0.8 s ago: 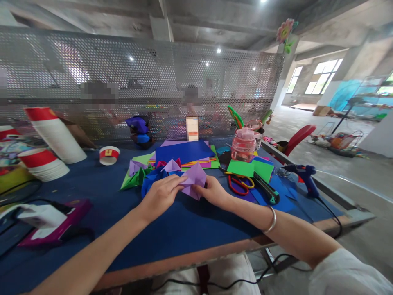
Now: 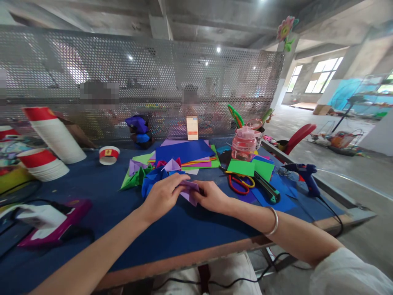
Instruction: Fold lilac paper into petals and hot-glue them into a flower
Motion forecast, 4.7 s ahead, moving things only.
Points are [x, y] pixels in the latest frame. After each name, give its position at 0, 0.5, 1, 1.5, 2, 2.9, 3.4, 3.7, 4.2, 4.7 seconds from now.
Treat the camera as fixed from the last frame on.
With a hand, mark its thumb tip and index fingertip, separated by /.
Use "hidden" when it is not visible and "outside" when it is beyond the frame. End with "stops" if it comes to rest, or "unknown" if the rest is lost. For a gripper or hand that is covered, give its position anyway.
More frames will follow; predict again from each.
lilac folded paper petal: [190, 190] [190, 187] [191, 183] [187, 180] [185, 187] [185, 187] [188, 188] [190, 187] [190, 186] [194, 188]
left hand: [184, 184]/[190, 179] [185, 189]/[185, 191] [189, 186]/[188, 193] [191, 187]/[183, 202] [190, 185]/[189, 185] [189, 191]/[188, 185] [190, 190]/[191, 187] [190, 191]/[192, 188] [189, 190]/[196, 191] [188, 193]/[188, 200]
right hand: [193, 193]/[189, 197] [197, 190]/[191, 187] [195, 187]/[189, 187] [194, 185]/[192, 184] [193, 188]/[187, 181] [190, 190]/[189, 191] [193, 189]/[189, 183] [193, 189]/[187, 181] [193, 189]/[187, 185] [199, 191]/[193, 188]

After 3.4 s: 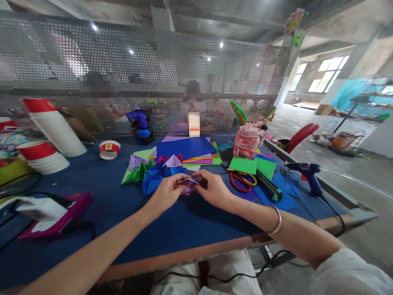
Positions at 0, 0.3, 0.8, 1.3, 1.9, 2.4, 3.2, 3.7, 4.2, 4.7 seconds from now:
lilac folded paper petal: [189, 184] [191, 183] [192, 182] [195, 184] [194, 179] [193, 175] [192, 175] [191, 171] stops
green paper square: [243, 165] [243, 165] [243, 165] [243, 165] [243, 165] [243, 165] [243, 165] [236, 167] [252, 163] [266, 160]
left hand: [192, 186]/[193, 183] [192, 187]/[194, 184] [190, 187]/[198, 188] [189, 189]/[189, 196] [189, 183]/[186, 194] [184, 181]/[184, 191] [186, 181]/[181, 194] [185, 176]/[178, 190] stops
right hand: [194, 185]/[191, 179] [195, 185]/[189, 178] [195, 185]/[189, 181] [200, 188]/[194, 185] [199, 183]/[191, 179] [200, 180]/[192, 175] [200, 183]/[193, 170] [231, 157]/[231, 159] unknown

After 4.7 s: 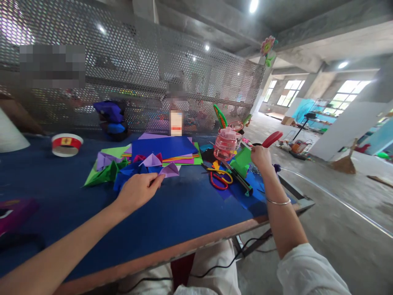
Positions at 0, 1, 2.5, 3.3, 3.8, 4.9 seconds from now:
blue paper square: [255, 188] [255, 188] [242, 189] [250, 188] [250, 201] [187, 183]
right hand: [255, 153]/[251, 153] [192, 166]/[188, 165] [240, 193]/[240, 190] [245, 190]/[248, 192] [243, 194]/[238, 188] [218, 183]/[210, 176]

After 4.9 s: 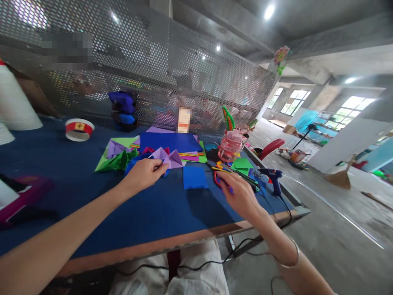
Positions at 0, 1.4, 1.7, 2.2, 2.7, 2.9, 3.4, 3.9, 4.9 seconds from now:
lilac folded paper petal: [173, 160] [172, 160] [164, 155] [161, 150] [171, 157] [165, 165] [159, 175] [169, 163] [169, 164]
lilac folded paper petal: [159, 153] [159, 153] hidden hidden hidden hidden [162, 155] [155, 160] [164, 164]
dark blue hot glue gun: [274, 178] hidden [207, 166] [207, 173] [211, 174] stops
left hand: [169, 165]/[161, 177] [169, 167]/[162, 176] [163, 161]/[154, 169] [158, 155]/[151, 163] [168, 164]/[154, 172] [162, 162]/[155, 168] [161, 152]/[159, 153] [160, 155]/[156, 153] [175, 165]/[168, 162]

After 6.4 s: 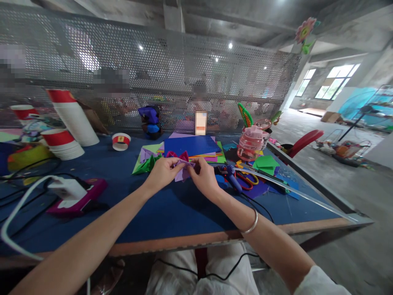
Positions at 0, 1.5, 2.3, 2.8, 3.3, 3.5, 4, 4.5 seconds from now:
lilac folded paper petal: [184, 170] [186, 172] [184, 173] [183, 173] [183, 175] [183, 175] [186, 176] [186, 179]
lilac folded paper petal: [180, 168] [182, 169] [180, 169] [180, 170] [181, 172] [182, 172] [184, 172] [185, 175]

